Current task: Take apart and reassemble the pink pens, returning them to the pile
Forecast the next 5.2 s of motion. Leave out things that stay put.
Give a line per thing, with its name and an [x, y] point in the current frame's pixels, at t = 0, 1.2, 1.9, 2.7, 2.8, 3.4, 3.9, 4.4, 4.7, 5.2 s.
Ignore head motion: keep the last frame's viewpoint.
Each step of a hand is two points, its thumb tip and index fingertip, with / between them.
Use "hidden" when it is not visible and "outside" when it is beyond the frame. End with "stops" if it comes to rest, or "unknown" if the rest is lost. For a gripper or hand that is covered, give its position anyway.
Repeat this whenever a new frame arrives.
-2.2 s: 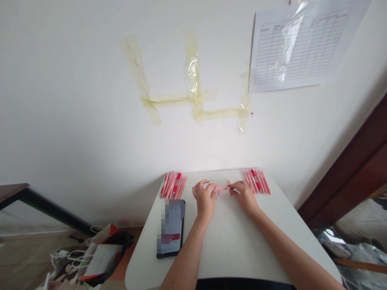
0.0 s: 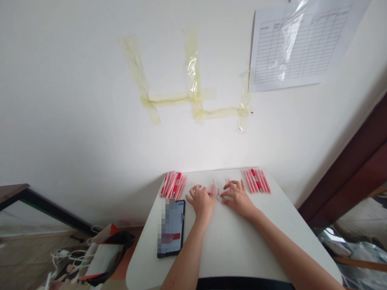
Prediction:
tiny metal pen spring: [223, 200] [223, 199] [223, 199] [223, 198] [223, 198] [222, 199] [228, 186] [231, 183] stops
left hand: [212, 188]/[210, 195] [205, 191]/[206, 185] [212, 187]/[211, 191] [211, 187]/[210, 193] [211, 189]/[209, 192] [209, 189]/[209, 189] [212, 188]/[212, 187] [215, 189]/[215, 188] [213, 190]/[213, 189] [208, 188]/[206, 191]
right hand: [223, 200]/[220, 197] [238, 188]/[233, 189] [238, 187]/[231, 183] [229, 196]/[222, 201] [228, 196]/[222, 201] [225, 196]/[222, 200] [231, 187]/[229, 189] [233, 184]/[231, 185] stops

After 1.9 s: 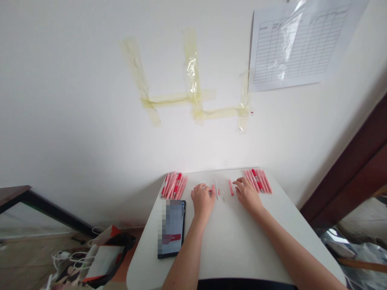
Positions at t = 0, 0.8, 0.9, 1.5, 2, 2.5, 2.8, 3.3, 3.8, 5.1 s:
tiny metal pen spring: [224, 199] [224, 199] [224, 199] [223, 199] [229, 187] [232, 183] stops
right hand: [238, 187]/[232, 183] [229, 197]/[223, 202] [229, 197]/[223, 202] [226, 197]/[223, 201] [232, 187]/[230, 189] [234, 185]/[232, 185] stops

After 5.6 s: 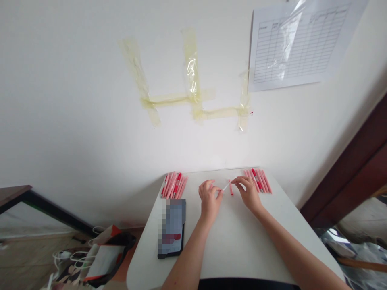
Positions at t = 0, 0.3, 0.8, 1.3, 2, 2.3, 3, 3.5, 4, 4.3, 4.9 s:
white ink refill: [226, 187] [228, 190] [225, 193] [219, 184] [216, 186] [218, 188] [220, 189] [220, 190] [221, 191] [219, 189] [236, 176]
left hand: [221, 191]/[222, 192] [225, 195]/[226, 195] [224, 195]/[225, 194] [216, 191]/[219, 187] [219, 189]/[219, 189] [220, 190]/[221, 190] [221, 191]/[222, 191] [221, 192]/[222, 192] [219, 192]/[220, 191] [218, 191]/[216, 181] [209, 190]/[210, 192]
right hand: [235, 183]/[232, 183] [236, 182]/[233, 183] [232, 185]/[230, 186] [234, 184]/[229, 182] [232, 186]/[230, 188] [233, 186]/[231, 188] [233, 186]/[231, 188] [233, 188]/[229, 189] [229, 192]/[224, 191] [229, 192]/[226, 194] [234, 185]/[234, 185]

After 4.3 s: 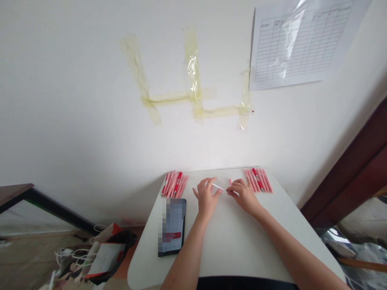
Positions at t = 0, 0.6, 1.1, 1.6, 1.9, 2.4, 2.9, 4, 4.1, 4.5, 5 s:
pink pen front barrel: hidden [212, 188] [224, 189] [225, 189] [225, 189] [225, 187] [224, 188] [211, 185] [210, 186] stops
white ink refill: [220, 188] [236, 176] [241, 176] [240, 177] [240, 180] [237, 179] [233, 182] [214, 178] [212, 179] [210, 182] [210, 182]
left hand: [219, 190]/[217, 180] [209, 189]/[210, 191] [222, 193]/[222, 191] [222, 192]/[223, 190] [222, 192]/[223, 190] [221, 191]/[222, 189] [221, 192]/[222, 189] [209, 190]/[210, 189] [207, 190]/[208, 190] stops
right hand: [229, 191]/[226, 193] [234, 184]/[235, 184] [234, 182]/[236, 183] [233, 183]/[236, 180] [233, 184]/[232, 182] [237, 180]/[236, 175] [237, 180]/[235, 180] [234, 184]/[232, 181] [232, 187]/[229, 185] [230, 192]/[223, 190] [229, 192]/[222, 193]

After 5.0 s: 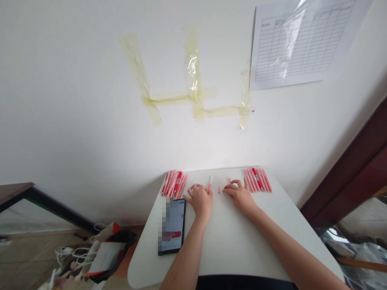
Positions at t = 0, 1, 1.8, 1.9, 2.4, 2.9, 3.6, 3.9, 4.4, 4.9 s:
left hand: [208, 189]/[206, 190] [218, 192]/[218, 193] [221, 192]/[221, 192] [221, 192]/[221, 191] [220, 192]/[221, 191] [221, 191]/[222, 190] [224, 193]/[224, 191] [224, 193]/[224, 191] [224, 194]/[226, 193] [222, 192]/[222, 191]
right hand: [229, 192]/[221, 192] [232, 187]/[228, 187] [232, 187]/[229, 187] [232, 187]/[229, 187] [231, 189]/[228, 188] [230, 189]/[227, 188] [230, 189]/[227, 188] [229, 189]/[227, 188] [230, 189]/[228, 187] [235, 186]/[228, 184]

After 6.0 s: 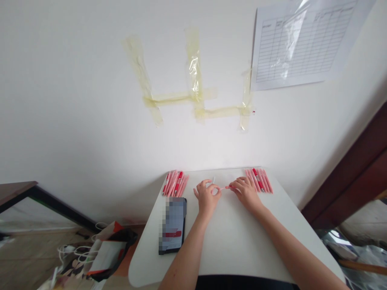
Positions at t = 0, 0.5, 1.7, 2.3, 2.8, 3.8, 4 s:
pink pen front barrel: hidden hidden [213, 189] [213, 186] [216, 187] [221, 188] [221, 188]
pink pen rear barrel with red end: [230, 188] [231, 189] [232, 184] [234, 183] [236, 181] [231, 186] [231, 186]
white ink refill: [214, 180] [214, 180] [214, 182] [217, 180] [223, 183] hidden hidden
left hand: [219, 191]/[220, 190] [220, 192]/[221, 191] [214, 191]/[212, 187] [211, 189]/[211, 189] [213, 189]/[214, 187] [218, 190]/[220, 189] [219, 190]/[220, 189]
right hand: [232, 188]/[229, 187] [231, 188]/[229, 187] [232, 185]/[229, 183] [234, 184]/[232, 182] [236, 182]/[235, 180] [233, 186]/[231, 184] [233, 186]/[230, 185]

